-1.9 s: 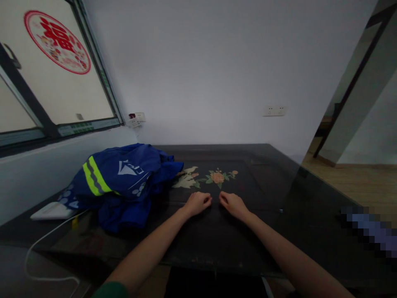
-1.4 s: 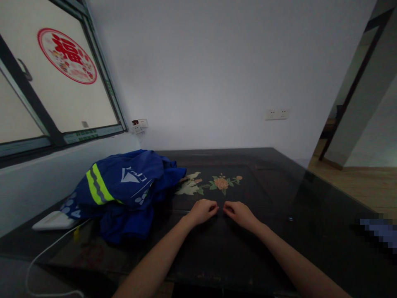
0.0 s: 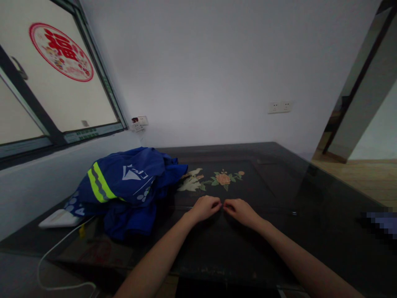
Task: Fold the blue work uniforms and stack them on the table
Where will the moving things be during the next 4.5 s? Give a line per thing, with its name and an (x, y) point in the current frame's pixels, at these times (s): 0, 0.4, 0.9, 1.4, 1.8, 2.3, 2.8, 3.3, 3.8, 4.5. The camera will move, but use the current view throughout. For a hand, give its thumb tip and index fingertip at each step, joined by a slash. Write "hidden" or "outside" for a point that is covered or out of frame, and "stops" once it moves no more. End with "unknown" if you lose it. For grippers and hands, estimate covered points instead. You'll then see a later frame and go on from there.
blue work shirt with neon reflective stripes: (126, 175) (128, 176) (127, 177) (137, 168) (211, 191) (223, 202) (221, 206) (222, 199) (228, 203) (242, 205)
left hand: (220, 206)/(219, 210) (173, 172)/(174, 165) (157, 181)/(151, 169) (154, 166)/(152, 152) (236, 205)/(249, 199) (194, 177)/(196, 173) (183, 179)/(184, 189) (183, 180)/(183, 174) (188, 185)/(190, 184) (199, 188)/(210, 178)
right hand: (225, 208)/(226, 212) (225, 209)/(224, 213) (225, 210)/(224, 213) (225, 211)/(224, 213) (244, 183)/(242, 174) (251, 182)/(249, 177) (243, 191)/(243, 192) (253, 181)/(249, 179) (263, 178)/(260, 172) (200, 206)/(211, 184)

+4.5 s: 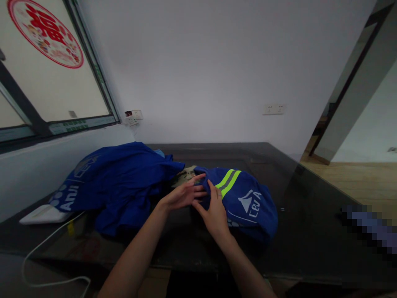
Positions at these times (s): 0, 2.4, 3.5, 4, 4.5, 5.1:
blue work shirt with neon reflective stripes: (236, 201) hidden (247, 131) (246, 138) (245, 142) (229, 181)

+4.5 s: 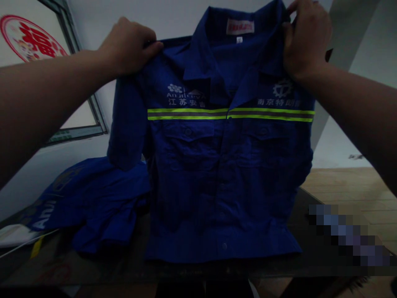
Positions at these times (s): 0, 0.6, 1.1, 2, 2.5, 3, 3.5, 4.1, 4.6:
blue work shirt with neon reflective stripes: (225, 153) (214, 188) (210, 202) (210, 205) (212, 202) (213, 203) (213, 205) (215, 210) (215, 210)
left hand: (163, 46)/(152, 46) (171, 134)/(174, 135) (189, 170)/(188, 161) (174, 202)/(175, 196) (157, 234)/(151, 238) (163, 233)/(160, 218) (164, 239)/(163, 233) (158, 249)/(160, 241) (157, 249)/(158, 239)
right hand: (287, 25)/(288, 11) (235, 117)/(233, 117) (223, 157)/(223, 147) (245, 210)/(242, 203) (283, 230)/(284, 224) (280, 234)/(280, 227) (287, 239)/(283, 233) (290, 243)/(287, 236) (289, 241)/(285, 236)

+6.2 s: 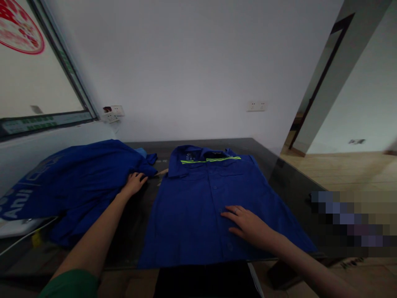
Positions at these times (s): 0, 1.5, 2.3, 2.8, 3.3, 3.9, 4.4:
blue work shirt with neon reflective stripes: (213, 196) (208, 189) stops
heap of blue uniforms with ANJI lettering: (82, 184) (92, 179) stops
left hand: (147, 177)/(145, 176) (159, 166)/(157, 158) (164, 162)/(165, 159) (180, 165)/(177, 161) (181, 161)/(179, 157) (169, 159)/(168, 156) (164, 162)/(164, 159)
right hand: (231, 229)/(221, 215) (197, 156)/(197, 153) (223, 149)/(222, 145) (242, 160)/(242, 158) (240, 157)/(245, 156) (241, 157)/(241, 154) (247, 163)/(246, 160)

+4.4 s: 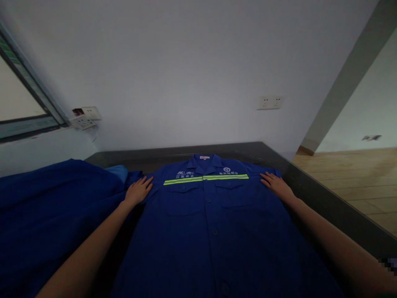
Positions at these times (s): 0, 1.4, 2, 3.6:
left hand: (152, 184)/(152, 177) (178, 175)/(175, 170) (168, 175)/(163, 170) (142, 187)/(135, 182)
right hand: (262, 181)/(260, 175) (198, 164)/(193, 161) (193, 163)/(190, 159) (251, 240)/(244, 222)

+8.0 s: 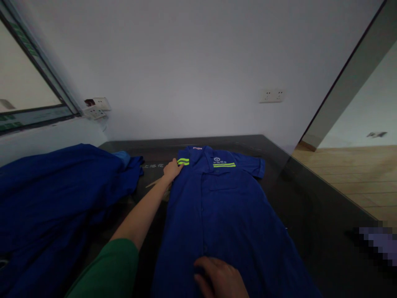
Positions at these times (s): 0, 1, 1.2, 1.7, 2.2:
blue work shirt with neon reflective stripes: (211, 205) (207, 201) (206, 198) stops
left hand: (182, 164)/(177, 164) (180, 155)/(183, 151) (180, 154)/(183, 151) (178, 153)/(178, 153) (177, 153)/(171, 152)
right hand: (199, 282)/(191, 267) (218, 232)/(208, 227) (214, 172)/(210, 171) (203, 160)/(203, 156) (203, 162)/(202, 160)

